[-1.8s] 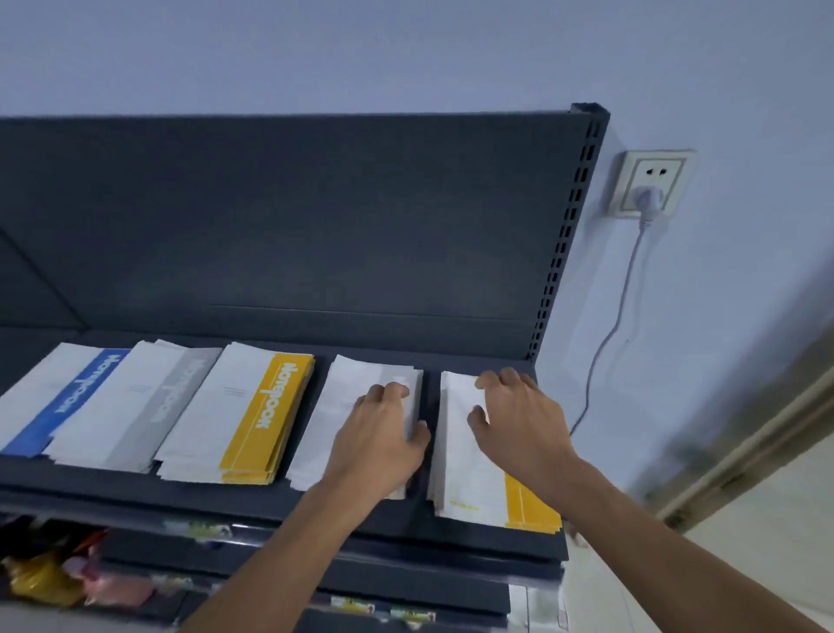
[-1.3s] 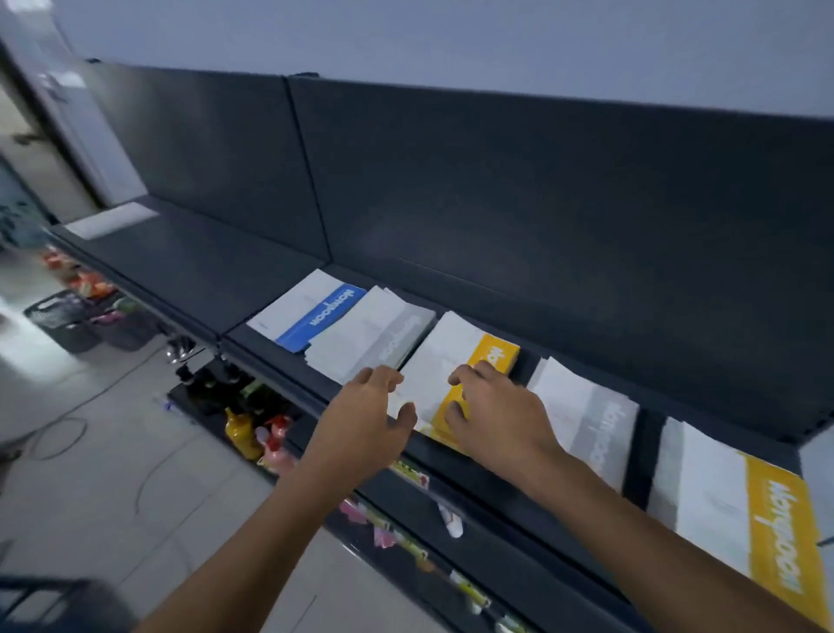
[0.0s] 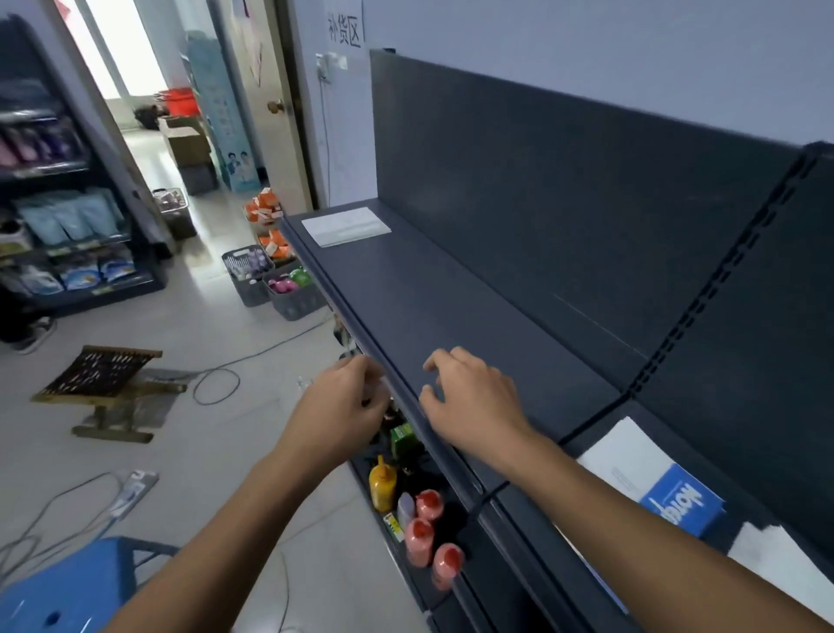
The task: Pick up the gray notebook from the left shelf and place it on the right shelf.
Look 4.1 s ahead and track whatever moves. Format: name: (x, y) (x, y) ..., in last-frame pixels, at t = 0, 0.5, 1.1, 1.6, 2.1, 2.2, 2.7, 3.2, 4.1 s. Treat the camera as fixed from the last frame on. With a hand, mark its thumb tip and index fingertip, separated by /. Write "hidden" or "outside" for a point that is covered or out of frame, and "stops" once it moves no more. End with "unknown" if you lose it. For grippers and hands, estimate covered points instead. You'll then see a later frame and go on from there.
thin bunch of gray notebooks: (345, 227) (345, 227) (345, 227) (345, 227) (343, 227) (343, 227) (343, 227) (346, 212) (387, 286)
left hand: (382, 385)/(384, 378) (323, 294)/(326, 291) (301, 235)/(307, 233) (323, 206)/(327, 207) (330, 209)/(332, 210) (335, 209)/(336, 209) (341, 209)/(339, 213) (344, 192)/(344, 195) (395, 256)/(400, 257)
right hand: (423, 376)/(424, 362) (351, 293)/(358, 285) (328, 233)/(335, 230) (352, 218)/(358, 219) (351, 221)/(364, 223) (349, 221)/(363, 223) (345, 222)/(360, 221) (351, 208)/(372, 207) (398, 284)/(415, 292)

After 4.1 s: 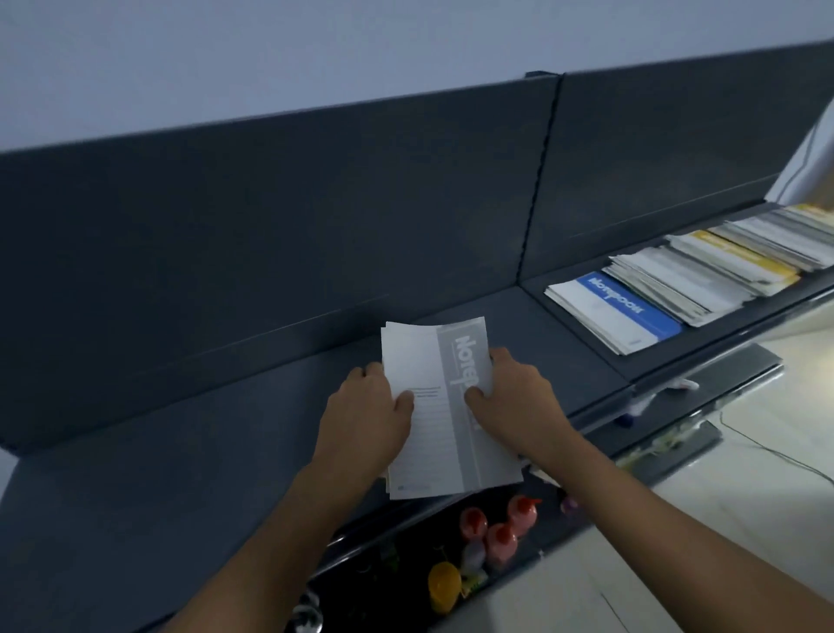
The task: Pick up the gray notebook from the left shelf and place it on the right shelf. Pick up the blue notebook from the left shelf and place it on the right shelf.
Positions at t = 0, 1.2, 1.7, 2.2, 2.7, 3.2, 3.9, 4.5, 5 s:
thin bunch of gray notebooks: (443, 410) (784, 323) (826, 307) (734, 269) (699, 270) (699, 273) (699, 266) stops
stack of blue notebooks: (612, 312) (612, 312) (612, 312) (612, 312) (612, 312) (612, 312) (623, 310) (618, 306) (632, 253)
left hand: (406, 382)/(389, 383) (763, 290)/(735, 283) (794, 284)/(765, 279) (693, 256)/(686, 263) (662, 259)/(652, 264) (662, 265)/(651, 268) (596, 297)/(572, 299) (596, 288)/(587, 293) (614, 254)/(600, 236)
right hand: (473, 382)/(484, 368) (833, 313)/outside outside (749, 254)/(739, 235) (703, 254)/(692, 247) (697, 263)/(690, 260) (638, 279)/(629, 274) (626, 287)/(620, 273) (640, 247)/(638, 232)

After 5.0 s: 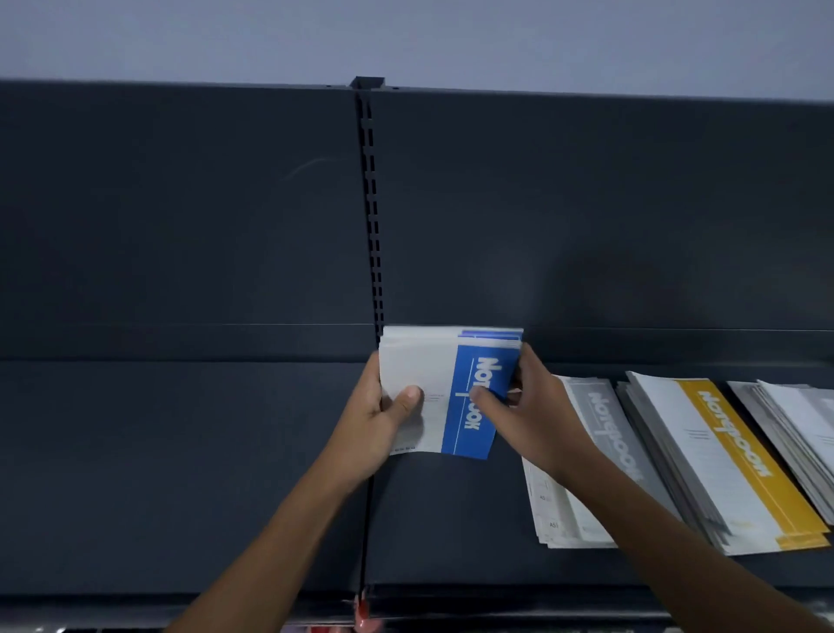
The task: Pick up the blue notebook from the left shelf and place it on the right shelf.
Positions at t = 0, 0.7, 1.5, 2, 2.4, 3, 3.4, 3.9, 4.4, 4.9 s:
thin bunch of gray notebooks: (602, 437) (602, 437) (602, 437) (599, 455) (603, 453) (627, 413) (626, 418) (624, 426) (614, 420) (581, 461)
stack of blue notebooks: (444, 394) (449, 411) (443, 465) (419, 460) stops
stack of gray notebooks: (602, 454) (602, 454) (602, 454) (598, 459) (603, 456) (629, 403) (628, 410) (625, 418) (616, 418) (582, 461)
left hand: (417, 385)/(416, 349) (403, 406)/(394, 401) (420, 421)/(392, 394) (573, 421)/(522, 414) (582, 424)/(539, 420) (613, 420)/(581, 367) (623, 405)/(589, 349) (641, 438)/(585, 377) (586, 426)/(569, 386) (574, 433)/(540, 448)
right hand: (476, 388)/(489, 363) (488, 394)/(497, 381) (508, 404)/(524, 400) (625, 429)/(624, 412) (611, 438)/(614, 412) (636, 416)/(667, 358) (629, 414)/(640, 369) (634, 433)/(643, 379) (647, 423)/(651, 387) (607, 441)/(619, 438)

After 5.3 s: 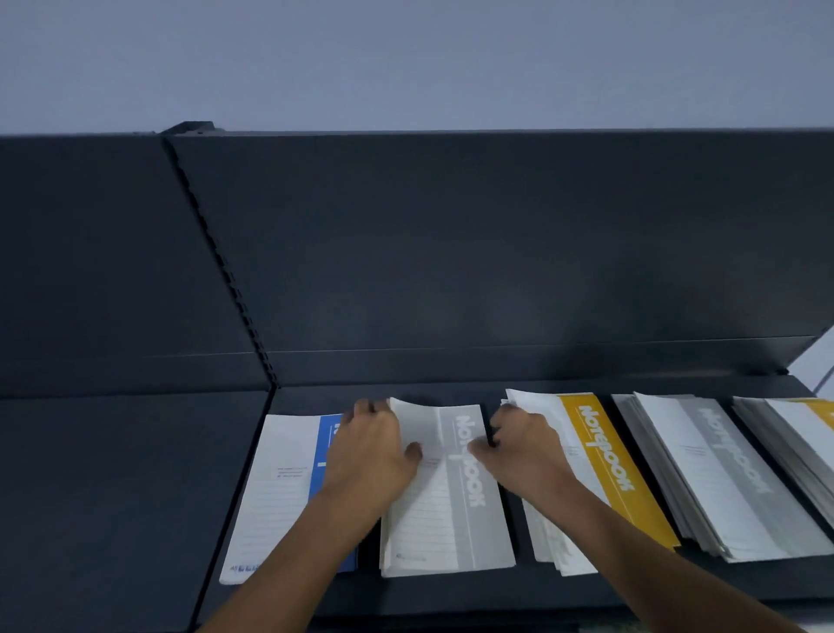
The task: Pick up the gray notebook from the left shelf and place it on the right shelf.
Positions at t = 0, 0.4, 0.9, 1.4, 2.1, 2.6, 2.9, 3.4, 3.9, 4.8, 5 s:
stack of gray notebooks: (446, 488) (427, 484) stops
stack of yellow notebooks: (589, 472) (580, 479) (577, 473) (597, 420) (619, 442) (600, 440) (579, 472) (572, 483) (589, 486) (580, 482) (580, 482)
stack of gray notebooks: (721, 474) (721, 474) (721, 474) (721, 474) (721, 474) (721, 474) (721, 474) (721, 474) (721, 474) (685, 476) (683, 476)
left hand: (417, 436)/(387, 414) (547, 434)/(523, 424) (569, 428)/(565, 428) (592, 420)/(573, 386) (623, 441)/(594, 398) (590, 449)/(569, 418) (579, 447)/(544, 449) (560, 455)/(520, 447) (595, 420)/(556, 398) (701, 433)/(646, 431) (703, 438)/(646, 438)
right hand: (476, 436)/(491, 438) (614, 439)/(620, 427) (615, 453)/(612, 437) (649, 424)/(656, 396) (652, 445)/(653, 404) (642, 450)/(643, 415) (617, 451)/(617, 447) (602, 451)/(615, 456) (652, 424)/(658, 419) (755, 454)/(746, 430) (759, 452)/(747, 428)

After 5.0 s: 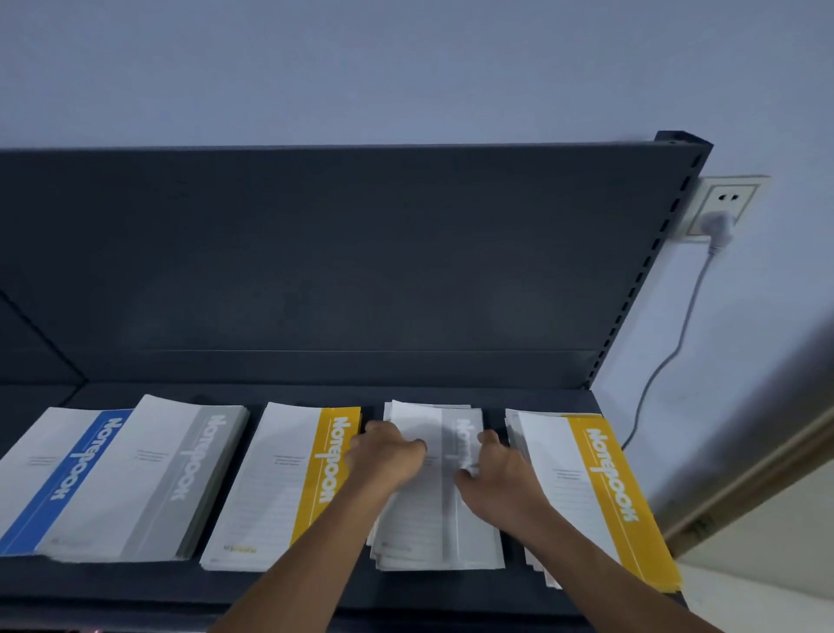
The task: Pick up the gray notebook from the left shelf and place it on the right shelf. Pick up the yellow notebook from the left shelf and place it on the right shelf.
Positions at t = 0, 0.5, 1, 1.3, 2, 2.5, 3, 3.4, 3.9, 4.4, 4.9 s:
stack of gray notebooks: (438, 486) (442, 484) (445, 479) (441, 481) (445, 453) (444, 456) (443, 452) (440, 457) (437, 491) (444, 495) (427, 490)
left hand: (421, 447)/(389, 445) (427, 455)/(403, 454) (430, 448)/(390, 430) (431, 443)/(406, 436) (430, 460)/(414, 413) (436, 462)/(416, 417) (433, 483)/(405, 432) (428, 461)/(398, 435) (421, 471)/(383, 474) (442, 425)/(414, 400) (579, 463)/(532, 424)
right hand: (463, 462)/(475, 439) (463, 467)/(476, 439) (462, 466)/(479, 436) (462, 470)/(478, 440) (467, 469)/(479, 419) (462, 471)/(475, 426) (472, 467)/(479, 427) (470, 465)/(474, 433) (467, 481)/(478, 480) (492, 451)/(507, 429) (618, 465)/(625, 438)

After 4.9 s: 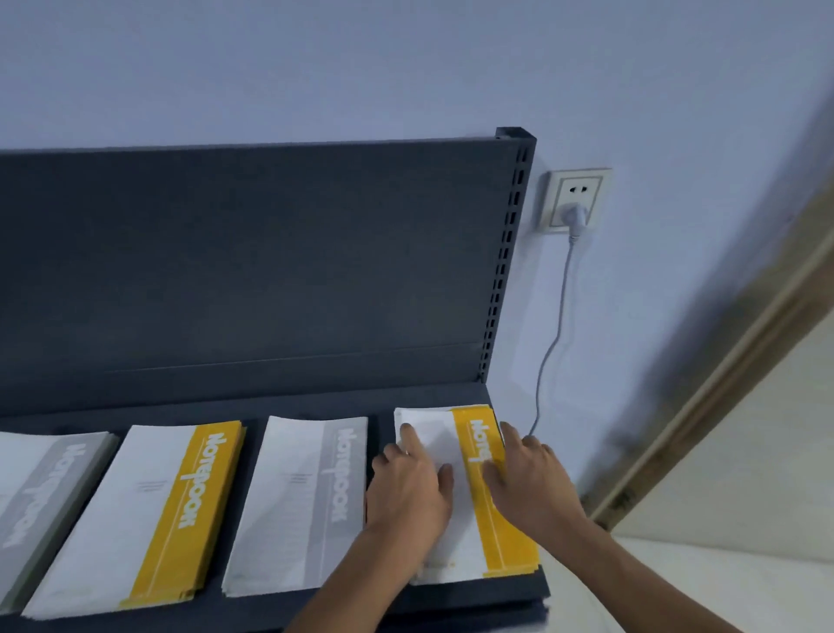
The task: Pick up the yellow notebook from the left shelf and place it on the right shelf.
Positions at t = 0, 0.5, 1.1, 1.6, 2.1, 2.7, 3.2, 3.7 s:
stack of yellow notebooks: (465, 492) (476, 498) (478, 421) (471, 433) (464, 441) (472, 479) (465, 485) (466, 484)
left hand: (449, 455)/(407, 421) (459, 457)/(403, 452) (446, 412)/(413, 367) (444, 444)/(409, 390) (444, 453)/(404, 389) (437, 452)/(423, 450) (432, 453)/(415, 450) (432, 448)/(398, 420)
right hand: (488, 453)/(498, 425) (493, 461)/(493, 424) (492, 417)/(564, 341) (488, 447)/(512, 414) (478, 459)/(506, 417) (503, 465)/(503, 461) (485, 468)/(490, 468) (477, 465)/(496, 442)

